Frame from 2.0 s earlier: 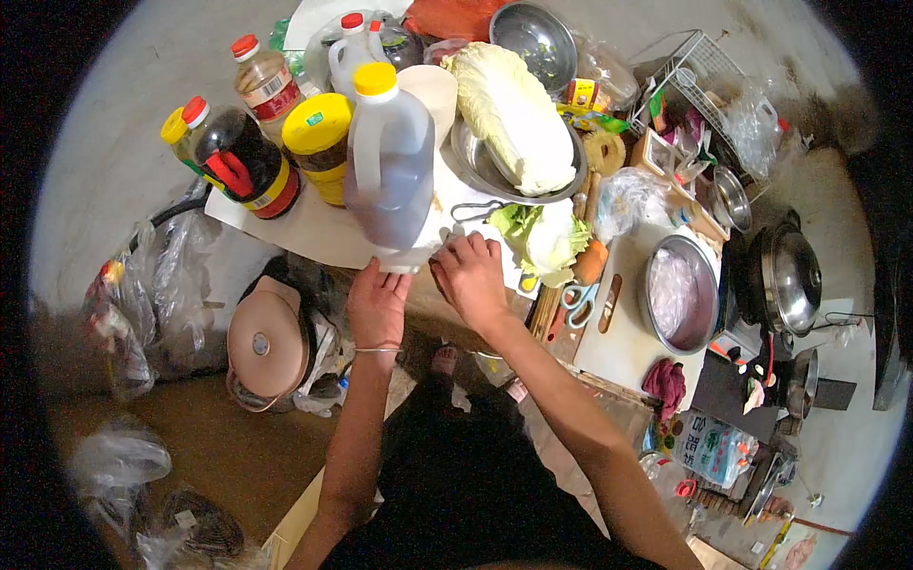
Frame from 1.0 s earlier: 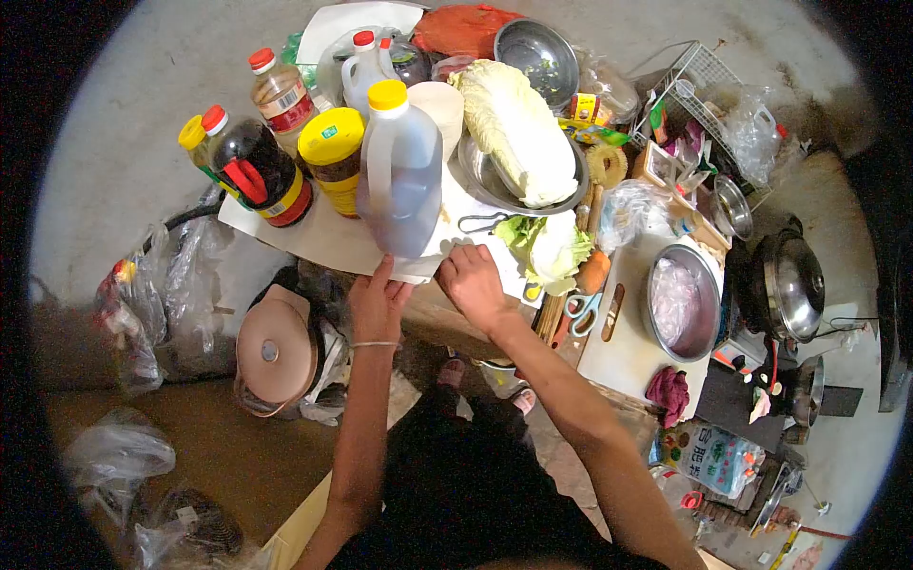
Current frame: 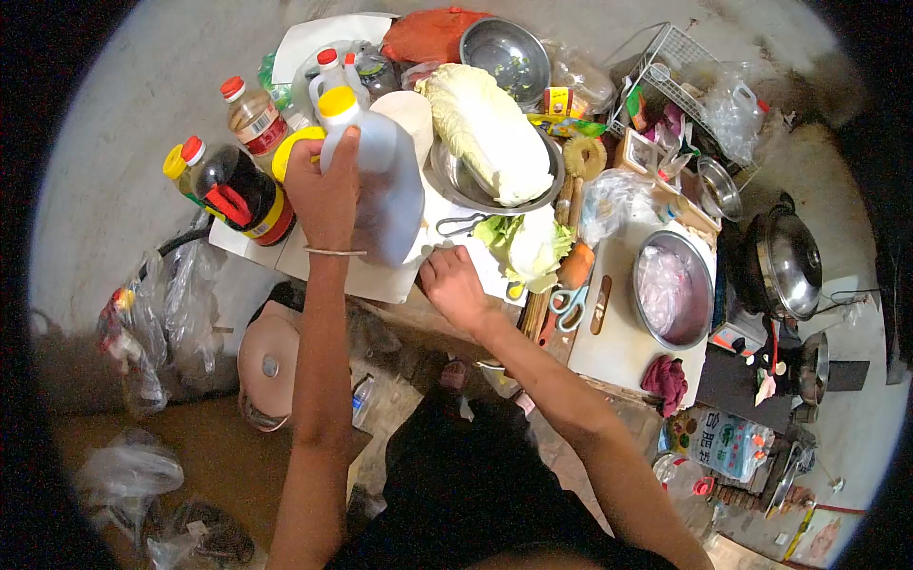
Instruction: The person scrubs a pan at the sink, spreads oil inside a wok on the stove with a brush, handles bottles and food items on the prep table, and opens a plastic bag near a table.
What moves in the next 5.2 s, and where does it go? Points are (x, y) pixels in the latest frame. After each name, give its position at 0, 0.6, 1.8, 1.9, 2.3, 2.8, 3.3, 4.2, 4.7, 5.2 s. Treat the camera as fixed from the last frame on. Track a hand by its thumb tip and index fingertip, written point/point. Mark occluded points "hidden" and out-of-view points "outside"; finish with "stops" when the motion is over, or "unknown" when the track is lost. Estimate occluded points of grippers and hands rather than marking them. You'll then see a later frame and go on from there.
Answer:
left hand: (352, 128)/(337, 149) (354, 143)/(338, 161) (456, 288)/(447, 272) (477, 284)/(466, 263) (485, 274)/(491, 252) (417, 317)/(411, 307) (371, 306)/(371, 300) (360, 302)/(361, 298) (371, 340)/(374, 337) (386, 441)/(378, 442)
right hand: (432, 283)/(433, 275) (433, 285)/(434, 274) (537, 299)/(570, 266) (539, 300)/(580, 263) (552, 346)/(574, 312) (578, 347)/(583, 331) (504, 353)/(507, 341) (504, 352)/(509, 339) (587, 326)/(587, 318) (485, 371)/(479, 360)

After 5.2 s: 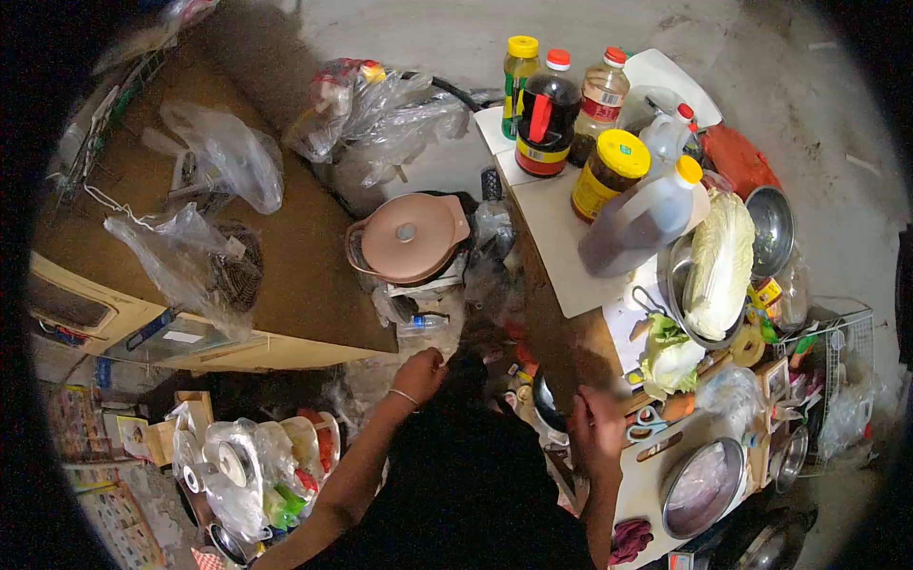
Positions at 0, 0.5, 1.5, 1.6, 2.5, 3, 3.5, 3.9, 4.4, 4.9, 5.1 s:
pale green plastic stool: hidden hidden (402, 551) (402, 551) (402, 551) (402, 551) (402, 551) (395, 545) (402, 539) (405, 539) (399, 519)
left hand: (445, 368)/(437, 362) (410, 405)/(405, 396) (399, 355)/(398, 353) (400, 354)/(401, 354) (451, 410)/(449, 405) (490, 415)/(492, 409) (513, 482)/(513, 478) (523, 513)/(526, 508) outside outside outside
right hand: (582, 402)/(586, 392) (566, 453)/(571, 446) (441, 495)/(456, 491) (439, 497)/(453, 493) (412, 567)/(417, 566) (402, 559)/(402, 558) (391, 550)/(387, 547) (374, 568)/(372, 566) outside outside outside

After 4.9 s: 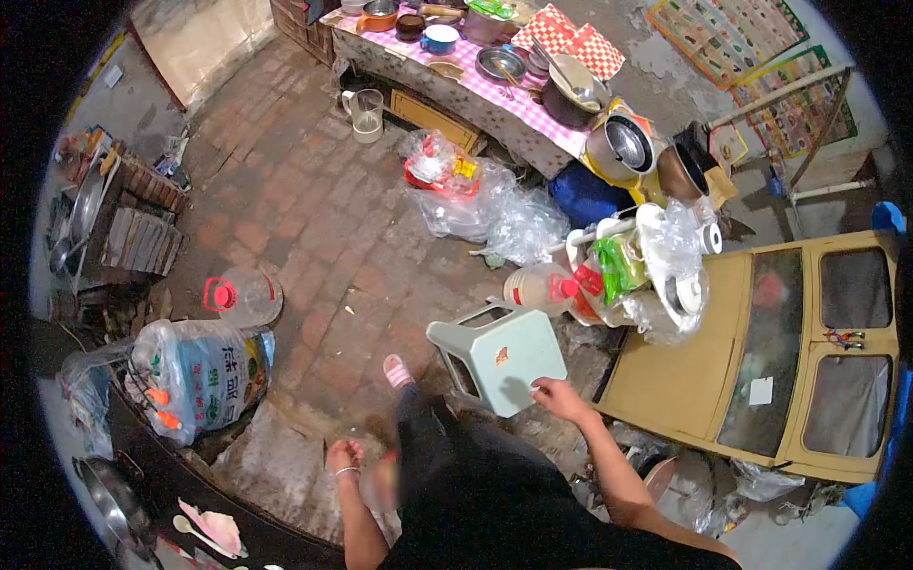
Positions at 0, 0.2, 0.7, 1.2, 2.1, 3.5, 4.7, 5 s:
left hand: (342, 441)/(345, 442) (354, 432)/(358, 434) (309, 363)/(311, 366) (313, 288)/(314, 290) (328, 204)/(328, 209) (376, 155)/(378, 160) (351, 176)/(353, 175) (361, 181)/(362, 182)
right hand: (534, 398)/(534, 390) (541, 414)/(541, 417) (513, 350)/(513, 360) (489, 303)/(488, 310) (492, 216)/(490, 222) (503, 220)/(499, 227) (497, 196)/(493, 201) (493, 204)/(490, 213)

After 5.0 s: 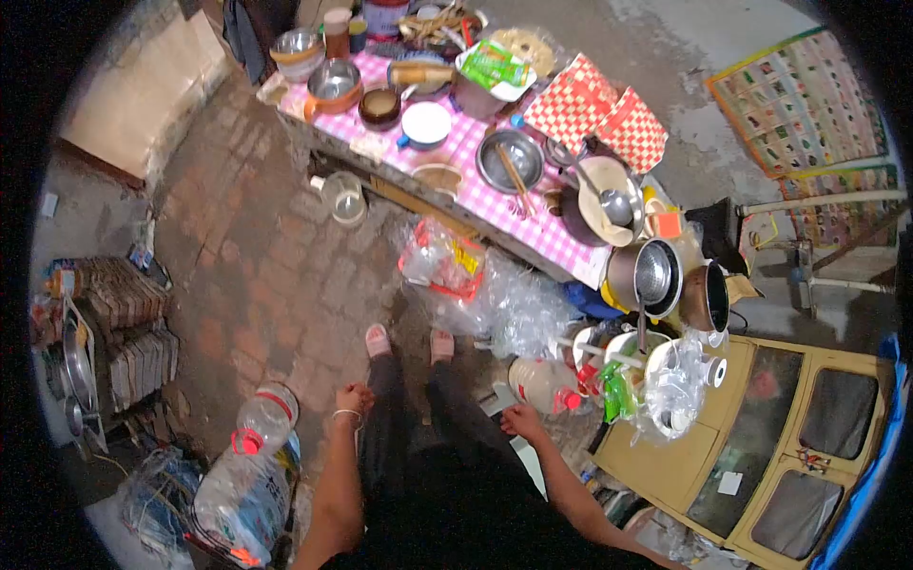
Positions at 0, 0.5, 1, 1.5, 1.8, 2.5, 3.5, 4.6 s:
clear plastic bag: (456, 309) (456, 309) (449, 308) (443, 315) (434, 335) (457, 377) (396, 326) (449, 342)
left hand: (365, 390)/(365, 389) (397, 395)/(397, 399) (406, 395)/(404, 398) (400, 398)/(398, 403) (398, 388)/(396, 393) (420, 346)/(419, 348) (378, 331)/(383, 332) (418, 345)/(416, 351)
right hand: (503, 411)/(501, 416) (490, 368)/(488, 371) (463, 316)/(466, 310) (452, 342)/(454, 338) (455, 364)/(456, 358) (506, 424)/(506, 416) (474, 341)/(468, 353) (513, 364)/(514, 359)

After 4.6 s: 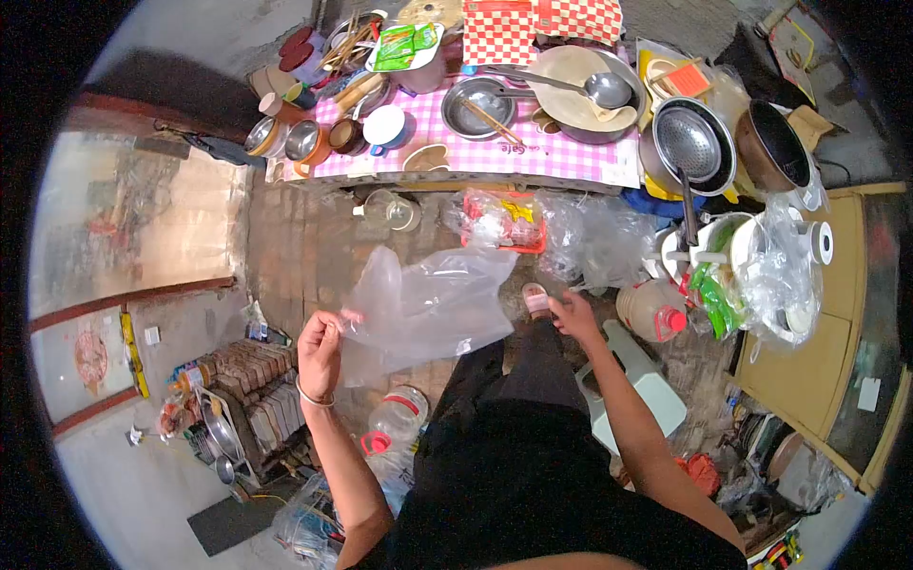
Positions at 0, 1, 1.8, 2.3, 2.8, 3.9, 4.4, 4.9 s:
clear plastic bag: (428, 306) (445, 344) (468, 255) (458, 253) (469, 281) (491, 250) stops
left hand: (334, 323)/(341, 328) (380, 345)/(383, 355) (467, 216)/(467, 217) (465, 228)/(461, 228) (477, 255)/(478, 257) (478, 324)/(472, 316) (422, 340)/(424, 342) (375, 365)/(376, 363)
right hand: (547, 304)/(559, 297) (499, 316)/(497, 317) (584, 282)/(582, 283) (556, 241)/(560, 235) (586, 271)/(588, 269) (585, 328)/(590, 332) (543, 314)/(547, 316) (508, 324)/(513, 328)

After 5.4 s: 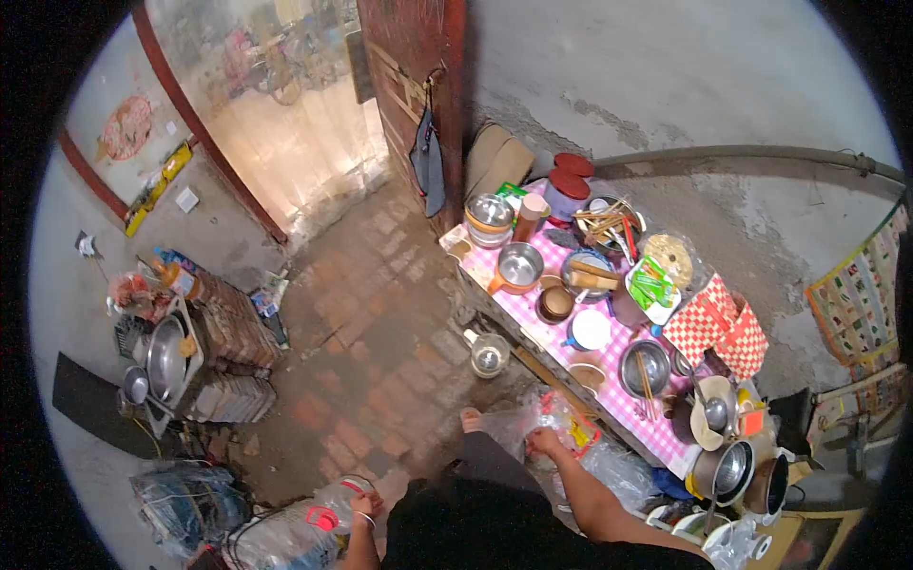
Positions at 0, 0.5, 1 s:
left hand: (371, 494)/(370, 492) (343, 435)/(347, 437) (314, 330)/(321, 343)
right hand: (526, 436)/(525, 441) (500, 393)/(503, 399) (413, 319)/(417, 324)

